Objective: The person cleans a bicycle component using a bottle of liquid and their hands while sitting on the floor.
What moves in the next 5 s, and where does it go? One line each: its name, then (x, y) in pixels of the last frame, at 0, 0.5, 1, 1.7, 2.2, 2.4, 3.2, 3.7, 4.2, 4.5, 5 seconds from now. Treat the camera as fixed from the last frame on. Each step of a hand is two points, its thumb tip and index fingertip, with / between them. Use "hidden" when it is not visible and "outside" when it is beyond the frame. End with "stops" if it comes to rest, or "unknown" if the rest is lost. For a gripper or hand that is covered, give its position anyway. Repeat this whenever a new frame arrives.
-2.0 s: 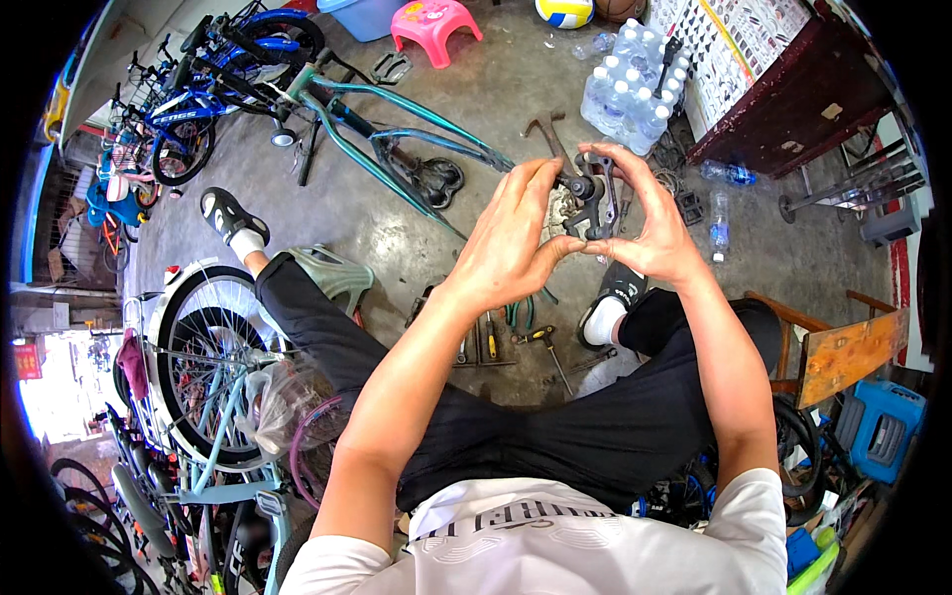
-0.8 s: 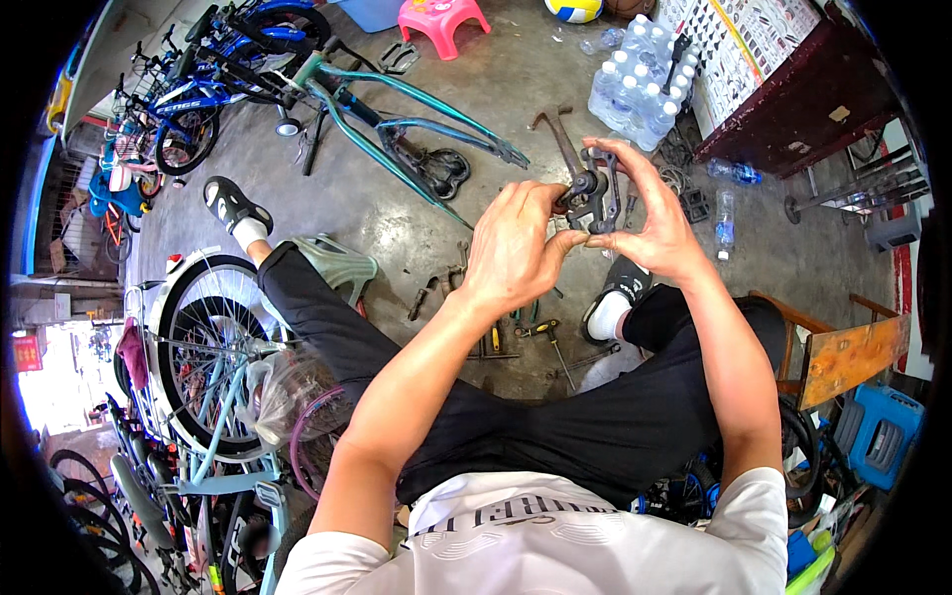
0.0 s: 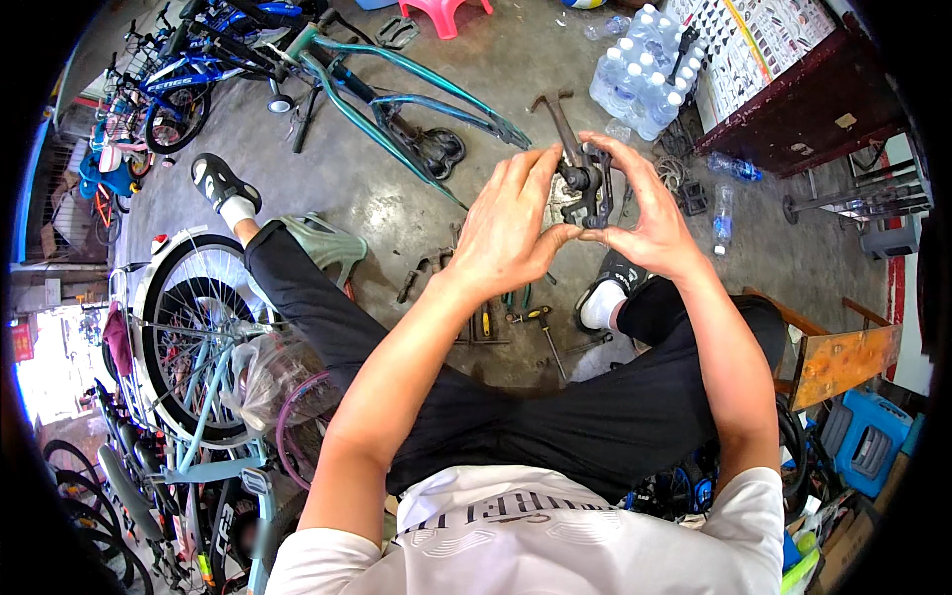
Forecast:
dark metal bicycle brake caliper: (586, 186) (582, 194) (575, 198) (574, 197) (593, 169) (592, 171) (605, 191) (584, 196) (574, 201) (568, 206) (565, 210)
left hand: (567, 234)/(557, 151) (556, 236)/(560, 151) (541, 235)/(557, 163) (543, 233)/(552, 161) (573, 202)/(559, 199) (580, 207)/(562, 198) (611, 219)/(605, 199) (591, 233)/(551, 197) (590, 237)/(540, 202) (585, 236)/(533, 203) (583, 240)/(531, 209)
right hand: (584, 241)/(598, 136) (588, 235)/(589, 150) (584, 232)/(587, 149) (579, 229)/(584, 151) (578, 224)/(607, 128) (580, 223)/(605, 131) (586, 248)/(601, 140) (602, 236)/(600, 161) (599, 240)/(606, 197) (592, 243)/(599, 203) (590, 246)/(597, 206)

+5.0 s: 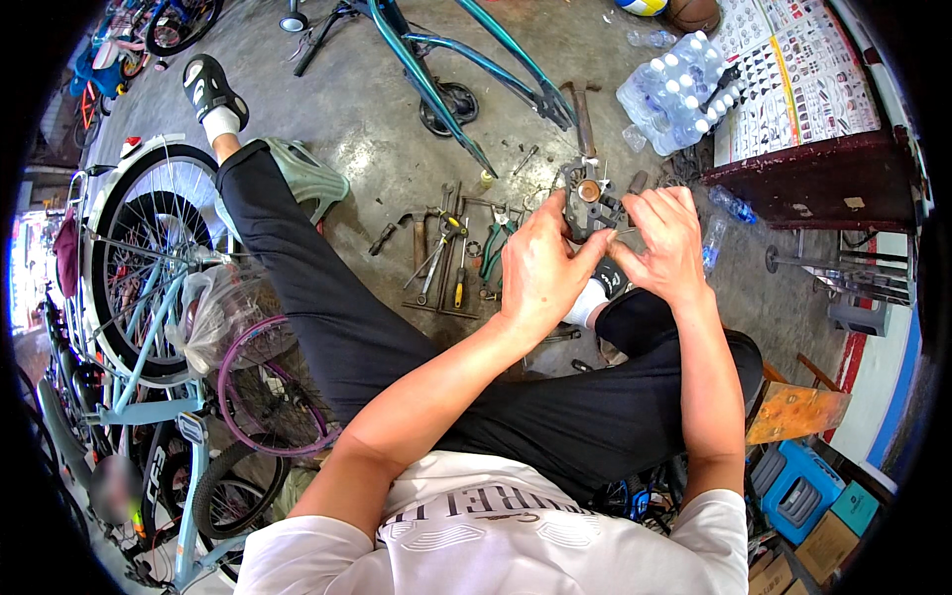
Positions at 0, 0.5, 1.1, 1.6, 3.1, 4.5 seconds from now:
dark metal bicycle brake caliper: (592, 202) (603, 213) (591, 209) (606, 217) (636, 202) (631, 200)
small yellow oil bottle: (486, 178) (486, 178) (486, 178) (486, 178) (560, 242) (579, 182)
left hand: (604, 237)/(556, 191) (602, 246)/(569, 200) (598, 246)/(560, 197) (608, 256)/(576, 201) (565, 265)/(555, 220) (590, 208)/(575, 163)
right hand: (607, 244)/(626, 207) (607, 251)/(620, 176) (599, 250)/(613, 203) (606, 257)/(620, 191) (640, 246)/(650, 172) (632, 251)/(644, 172)

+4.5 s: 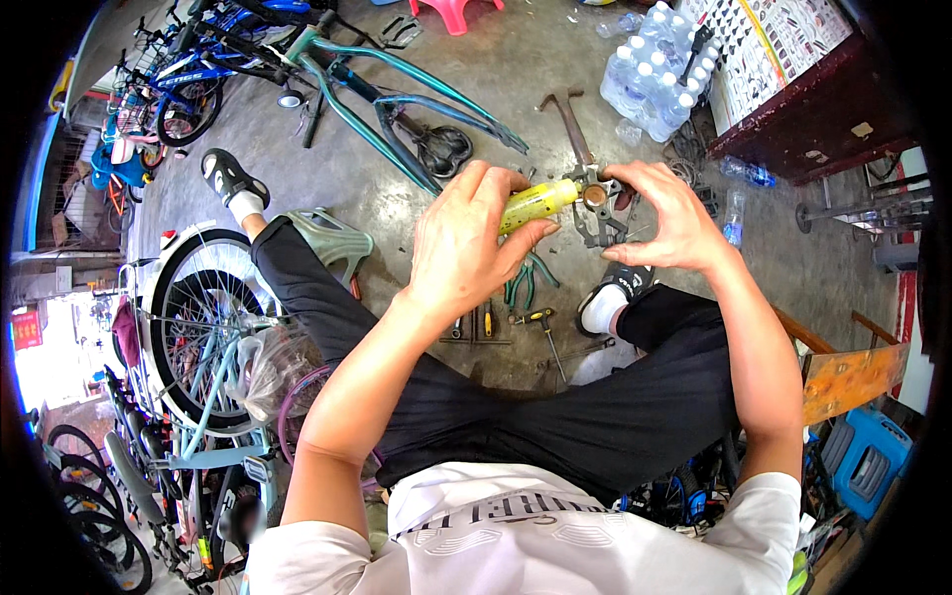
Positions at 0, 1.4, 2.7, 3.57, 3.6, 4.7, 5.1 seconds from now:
dark metal bicycle brake caliper: (598, 205) (600, 207) (600, 203) (602, 204) (602, 204) (628, 203) (630, 205)
small yellow oil bottle: (533, 205) (554, 201) (533, 203) (542, 191) (541, 193) (472, 215) (484, 218)
left hand: (544, 228)/(519, 190) (559, 225)/(542, 182) (540, 227)/(524, 180) (550, 211)/(536, 170) (548, 212)/(533, 171) (473, 222)/(465, 209) (493, 227)/(478, 208)
right hand: (611, 256)/(605, 173) (611, 255)/(606, 169) (615, 255)/(609, 165) (620, 253)/(609, 166) (620, 252)/(610, 165) (636, 242)/(635, 165) (638, 246)/(641, 171)

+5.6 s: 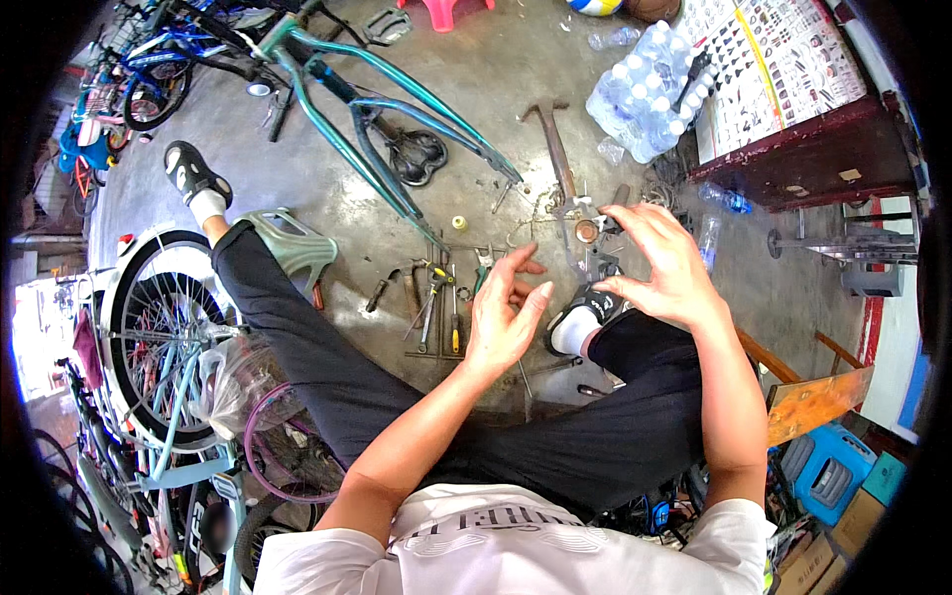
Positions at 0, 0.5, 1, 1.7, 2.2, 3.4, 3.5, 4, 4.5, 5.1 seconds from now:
dark metal bicycle brake caliper: (589, 241) (557, 255) (564, 277) (561, 286) (560, 285) stops
left hand: (543, 290)/(528, 249) (545, 281)/(515, 218) (542, 296)/(533, 240) (539, 303)/(528, 249) (540, 299)/(528, 249) (532, 297)/(524, 251) (532, 297)/(525, 250) (534, 303)/(532, 253) (541, 306)/(531, 253) (534, 298)/(520, 249)
right hand: (602, 289)/(609, 208) (580, 298)/(580, 233) (571, 329)/(577, 233) (569, 324)/(571, 246) (570, 321)/(577, 255) (579, 324)/(581, 271) (575, 327)/(580, 272) (564, 346)/(568, 261) (565, 344)/(573, 254) (557, 338)/(585, 287)

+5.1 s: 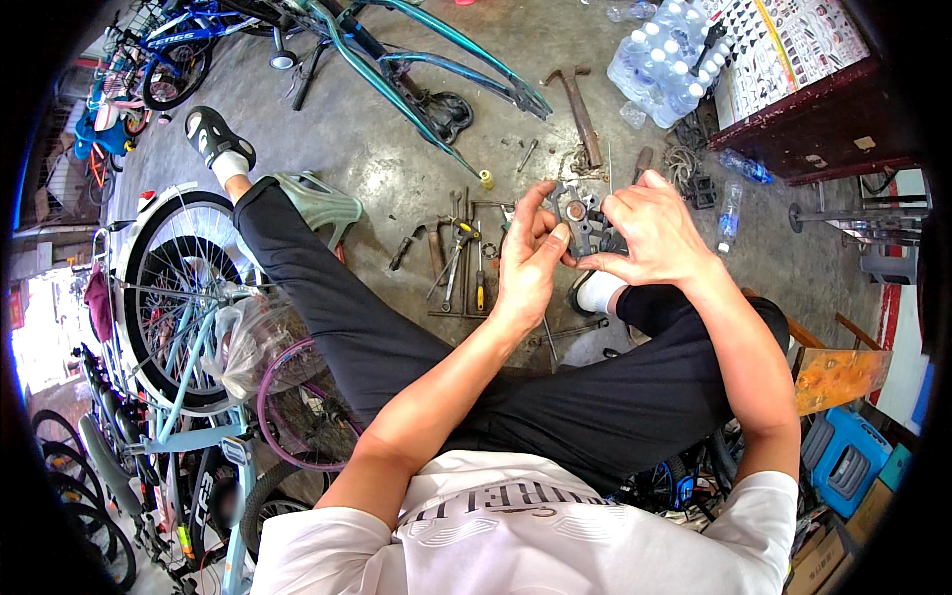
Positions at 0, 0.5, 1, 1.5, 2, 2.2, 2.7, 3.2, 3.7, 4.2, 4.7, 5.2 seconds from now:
dark metal bicycle brake caliper: (583, 222) (586, 225) (587, 228) (584, 224) (582, 220) (590, 228) (595, 230) (599, 244) (601, 247) (614, 218) (633, 197) (631, 177)
small yellow oil bottle: (486, 178) (486, 178) (486, 178) (486, 178) (486, 178) (486, 178) (486, 178) (486, 178) (486, 178) (486, 178) (479, 183) (541, 232)
left hand: (564, 231)/(549, 183) (569, 236)/(559, 188) (567, 236)/(561, 192) (567, 234)/(552, 191) (563, 232)/(552, 185) (569, 240)/(563, 190) (574, 237)/(565, 193) (580, 219)/(577, 209) (570, 221)/(574, 221) (519, 215)/(503, 205) (490, 195)/(478, 179) (546, 252)/(525, 241)
right hand: (588, 272)/(614, 220) (588, 279)/(595, 187) (598, 280)/(601, 192) (602, 271)/(611, 210) (603, 270)/(608, 207) (599, 267)/(602, 197) (610, 261)/(607, 200) (622, 271)/(601, 212) (615, 283)/(597, 217) (627, 254)/(628, 194) (634, 239)/(646, 178) (630, 222)/(646, 155)

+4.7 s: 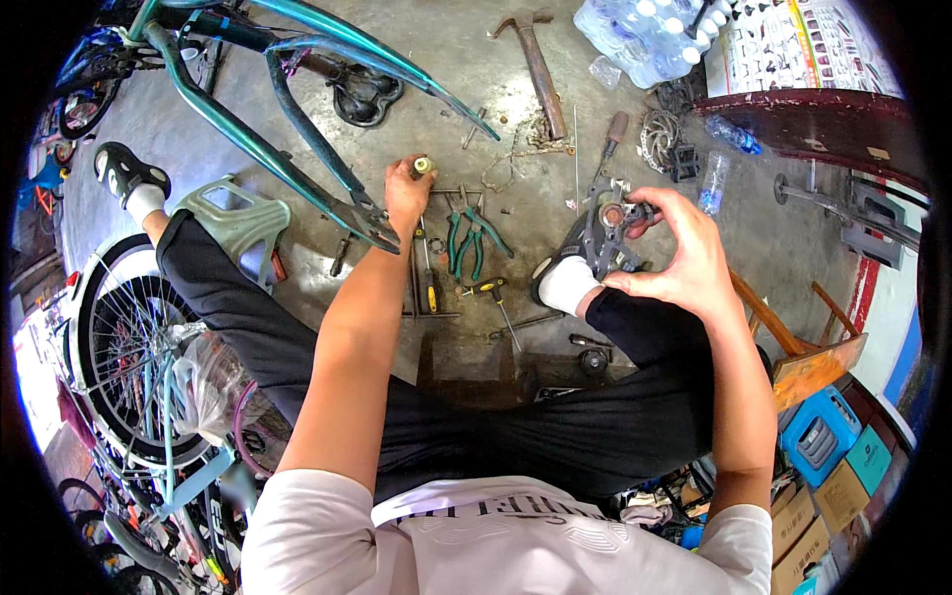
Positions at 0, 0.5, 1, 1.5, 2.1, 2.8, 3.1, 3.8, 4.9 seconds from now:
dark metal bicycle brake caliper: (613, 226) (616, 223) (565, 270) (549, 286) (554, 277) (552, 262) stops
small yellow oil bottle: (419, 168) (493, 270) (418, 409) (449, 380) (479, 345) (477, 342) (479, 338) (481, 340) (464, 321)
left hand: (435, 175)/(420, 156) (502, 269)/(476, 255) (447, 335)/(408, 299) (440, 314)/(420, 279) (461, 295)/(449, 253) (458, 290)/(453, 251) (457, 288)/(449, 251) (466, 290)/(455, 252) (474, 275)/(442, 234)
right hand: (609, 282)/(632, 201) (608, 277)/(642, 197) (568, 326)/(609, 238) (565, 316)/(580, 273) (570, 301)/(582, 265) (571, 290)/(577, 244) (570, 287)/(576, 241) (558, 295)/(567, 243) (546, 299)/(572, 232)

